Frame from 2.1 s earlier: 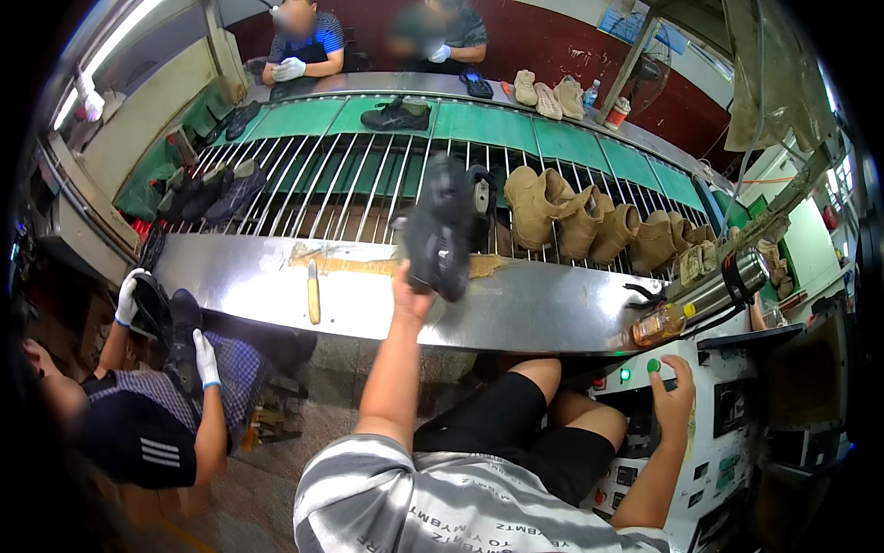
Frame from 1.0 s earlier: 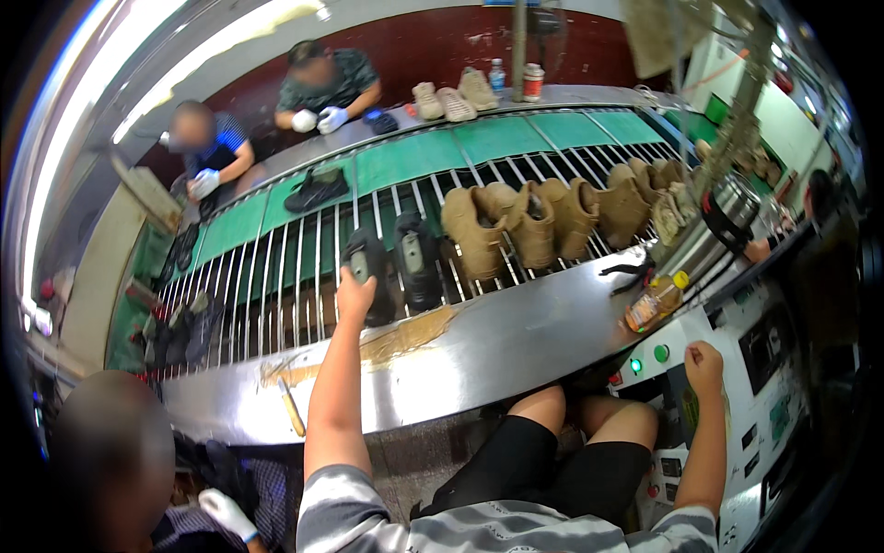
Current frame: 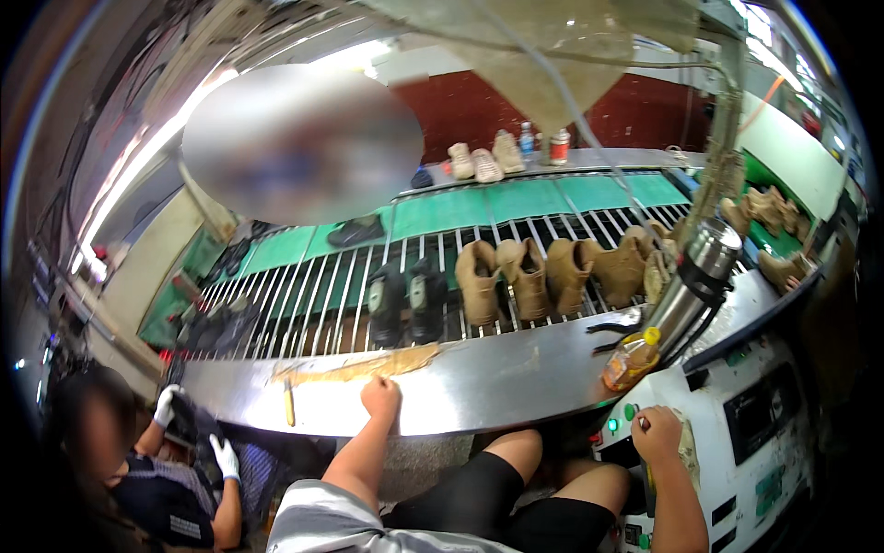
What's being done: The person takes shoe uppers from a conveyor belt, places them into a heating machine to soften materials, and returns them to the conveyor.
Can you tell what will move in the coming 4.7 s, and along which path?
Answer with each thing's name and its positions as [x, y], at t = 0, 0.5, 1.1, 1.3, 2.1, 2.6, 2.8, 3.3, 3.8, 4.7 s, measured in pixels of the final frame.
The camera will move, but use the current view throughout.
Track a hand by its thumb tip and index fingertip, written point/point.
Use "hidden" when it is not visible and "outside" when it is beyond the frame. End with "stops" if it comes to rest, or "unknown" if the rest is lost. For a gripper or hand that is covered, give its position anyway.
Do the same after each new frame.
left hand: [385, 380]/[382, 385] [388, 379]/[386, 388] [385, 376]/[381, 385] [385, 375]/[381, 384] [382, 375]/[377, 385] [382, 374]/[377, 383] [382, 375]/[377, 384] [486, 372]/[478, 376] [491, 377]/[483, 380] [490, 378]/[482, 382]
right hand: [636, 420]/[639, 422] [607, 458]/[610, 447] [600, 468]/[603, 450] [603, 467]/[606, 447] [642, 421]/[643, 419] [645, 419]/[646, 417] [672, 438]/[675, 434] [693, 538]/[700, 537] stops

